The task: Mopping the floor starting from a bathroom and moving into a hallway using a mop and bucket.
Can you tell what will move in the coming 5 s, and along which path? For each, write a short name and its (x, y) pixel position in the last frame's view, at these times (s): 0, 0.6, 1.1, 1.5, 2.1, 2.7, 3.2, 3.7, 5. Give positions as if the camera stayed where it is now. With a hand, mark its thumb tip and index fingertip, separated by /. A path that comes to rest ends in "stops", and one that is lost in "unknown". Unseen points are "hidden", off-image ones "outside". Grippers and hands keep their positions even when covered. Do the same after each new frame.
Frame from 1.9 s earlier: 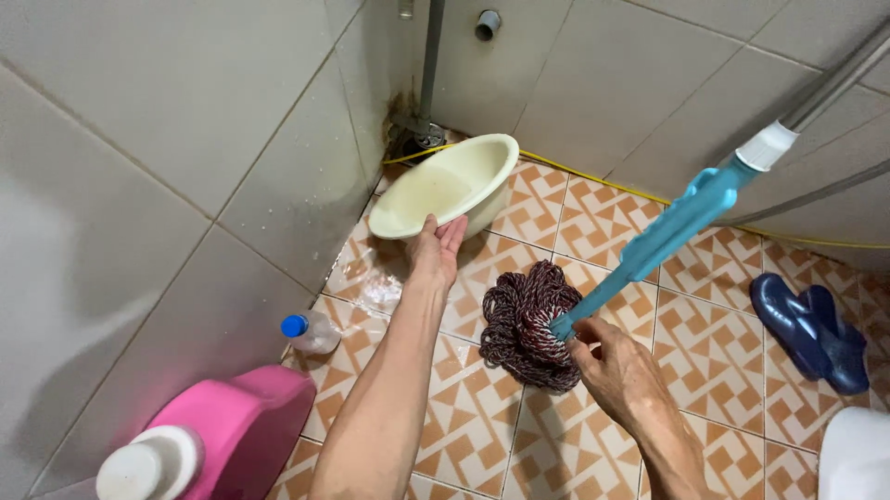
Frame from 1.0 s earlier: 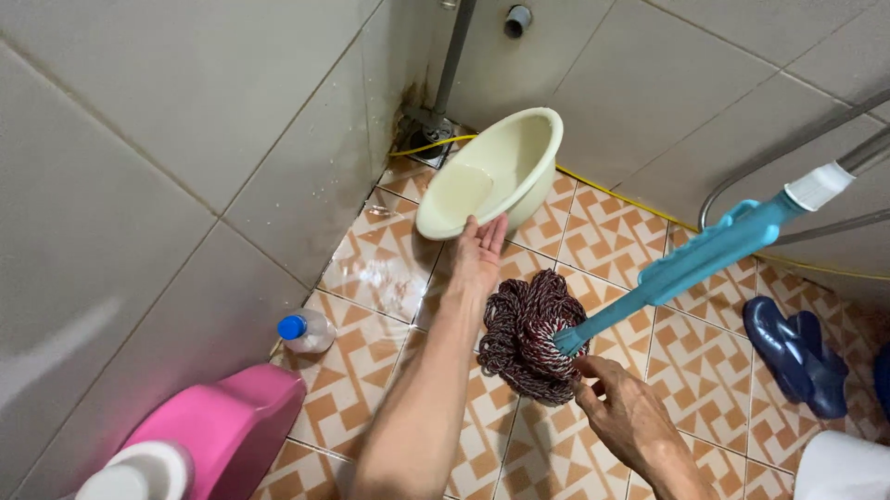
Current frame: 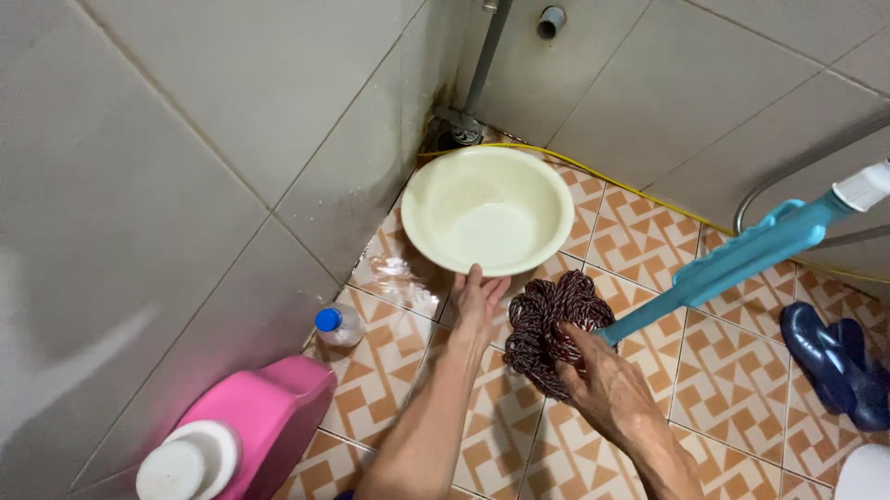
cream plastic basin: (487, 211) (506, 210) (546, 160) (560, 149) (463, 240) (448, 254) stops
left hand: (474, 266)/(467, 257) (482, 257)/(483, 252) (497, 227)/(504, 223) (517, 255)/(528, 251) (419, 294)/(416, 289) (411, 321)/(385, 314) (479, 121)/(448, 95) outside (474, 93)/(472, 108)
right hand: (564, 363)/(564, 325) (578, 371)/(580, 334) (593, 390)/(596, 352) (586, 386)/(587, 345) (547, 377)/(544, 335) (541, 376)/(531, 345) (509, 234)/(528, 165) (513, 22)/outside (469, 104)/(470, 103)

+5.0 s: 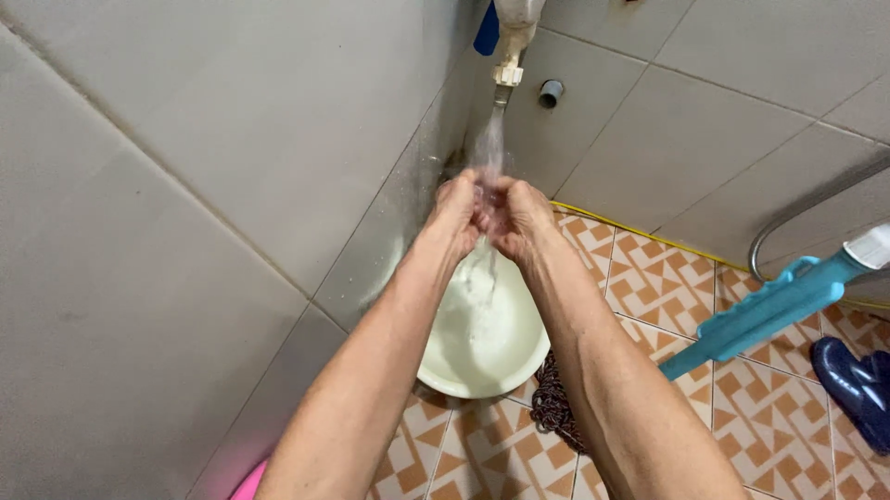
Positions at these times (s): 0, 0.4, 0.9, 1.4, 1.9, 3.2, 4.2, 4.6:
cream plastic basin: (481, 326) (481, 326) (481, 326) (481, 326) (481, 304) (565, 262) (583, 257) (583, 256)
left hand: (488, 174)/(487, 187) (477, 179)/(482, 185) (444, 210)/(445, 196) (430, 348)/(402, 352) (457, 339)/(447, 343) (482, 293)/(471, 297) (491, 291)/(479, 292) (491, 289)/(480, 292)
right hand: (483, 183)/(484, 181) (477, 185)/(476, 187) (481, 232)/(479, 222) (491, 256)/(506, 235) (532, 327)/(543, 306) (603, 329)/(603, 308) (630, 339)/(624, 294) (628, 336)/(620, 294)

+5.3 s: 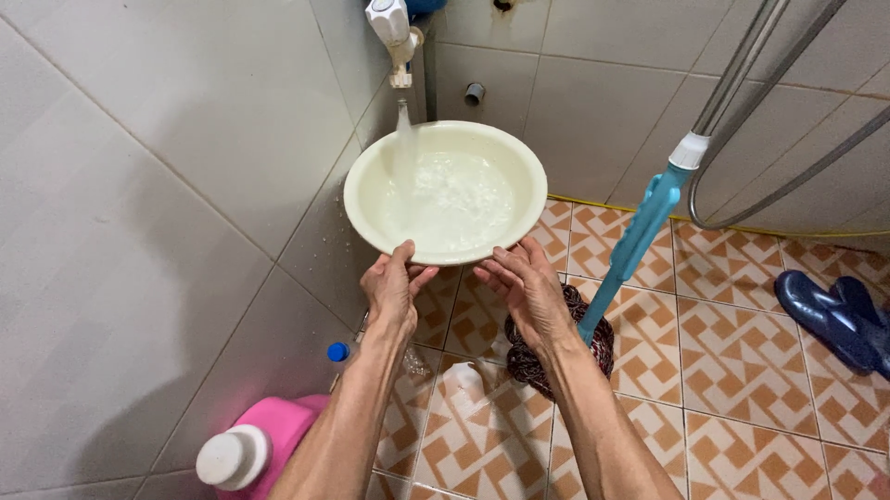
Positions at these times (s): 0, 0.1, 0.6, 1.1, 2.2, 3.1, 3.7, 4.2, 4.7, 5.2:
cream plastic basin: (445, 193) (446, 192) (448, 192) (453, 192) (441, 219) (434, 297) (424, 293) stops
left hand: (413, 242)/(412, 249) (412, 241)/(412, 249) (413, 243)/(414, 253) (409, 245)/(410, 252) (410, 275)/(408, 275) (410, 350)/(404, 349) (404, 177)/(414, 177) (400, 20)/(369, 35) (415, 23)/(371, 17) (392, 27)/(370, 18)
right hand: (493, 248)/(507, 229) (496, 245)/(511, 225) (498, 247)/(509, 227) (504, 242)/(509, 230) (487, 267)/(503, 265) (479, 342)/(480, 347) (407, 182)/(407, 172) (394, 152)/(385, 118) (443, 265)/(424, 245) (434, 298)/(437, 280)

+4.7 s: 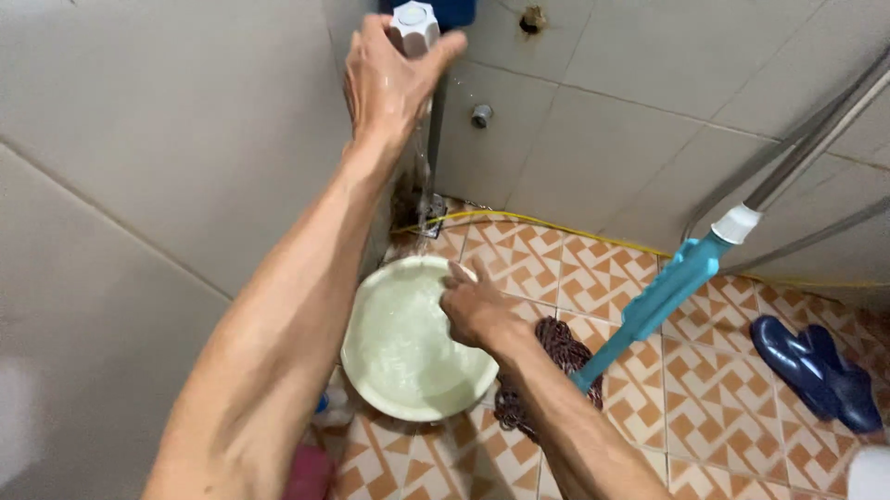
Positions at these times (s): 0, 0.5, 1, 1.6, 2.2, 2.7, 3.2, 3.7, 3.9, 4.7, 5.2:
string mop with turquoise handle: (670, 289) (670, 289) (670, 289) (670, 289) (751, 253) hidden hidden hidden hidden hidden hidden
left hand: (459, 43)/(401, 25) (430, 43)/(405, 29) (458, 349)/(456, 296) (551, 378)/(527, 293) (643, 398)/(587, 311) unknown
right hand: (456, 316)/(432, 288) (440, 350)/(442, 326) (488, 391)/(479, 348) (732, 284)/(754, 291) (833, 172)/(823, 199) unknown

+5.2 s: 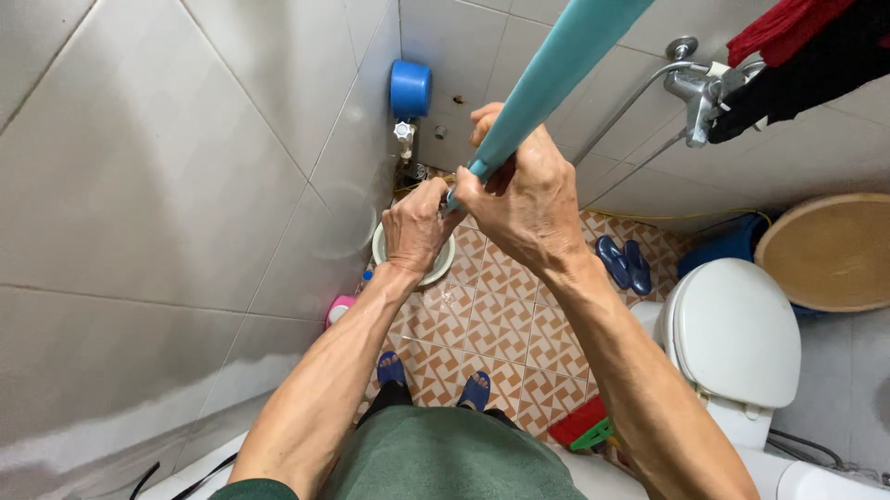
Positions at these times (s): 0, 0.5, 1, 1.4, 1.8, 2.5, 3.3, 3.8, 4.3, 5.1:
string mop with turquoise handle: (476, 174) (494, 153) (454, 173) (440, 174) (445, 191) (469, 205) (466, 151) (442, 198) (423, 172) (448, 122)
left hand: (470, 202)/(444, 200) (499, 178)/(449, 182) (445, 212)/(438, 199) (433, 215)/(427, 201) (429, 201)/(434, 208) (450, 226)/(437, 222) (490, 173)/(437, 165) (429, 225)/(437, 210) (426, 196)/(422, 190) (469, 160)/(418, 163)
right hand: (461, 170)/(476, 141) (518, 144)/(517, 85) (445, 197)/(439, 143) (434, 198)/(422, 147) (433, 194)/(424, 148) (437, 204)/(455, 163) (456, 43)/(480, 86) (416, 155)/(428, 166) (386, 113)/(408, 104) outside

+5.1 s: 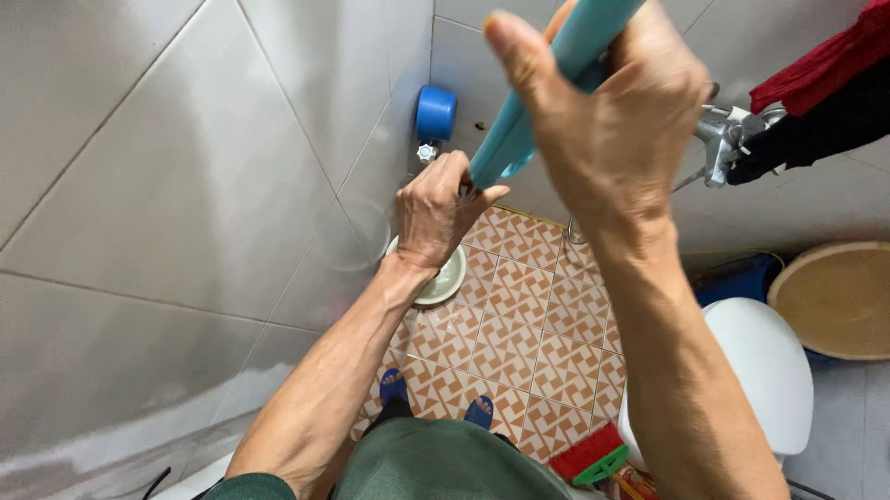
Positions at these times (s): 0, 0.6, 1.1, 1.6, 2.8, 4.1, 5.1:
string mop with turquoise handle: (498, 156) (463, 196) (481, 142) (461, 214) (533, 234) (492, 339) (512, 342)
left hand: (509, 190)/(457, 190) (456, 226)/(451, 216) (492, 183)/(450, 177) (468, 240)/(460, 230) (430, 338)/(434, 329) (461, 295)/(461, 300) (485, 300)/(487, 306)
right hand: (500, 22)/(554, 47) (459, 168)/(467, 143) (524, 63)/(519, 27) (461, 172)/(471, 166) (557, 220)/(560, 223) (573, 358)/(578, 356) (547, 367)/(571, 361)

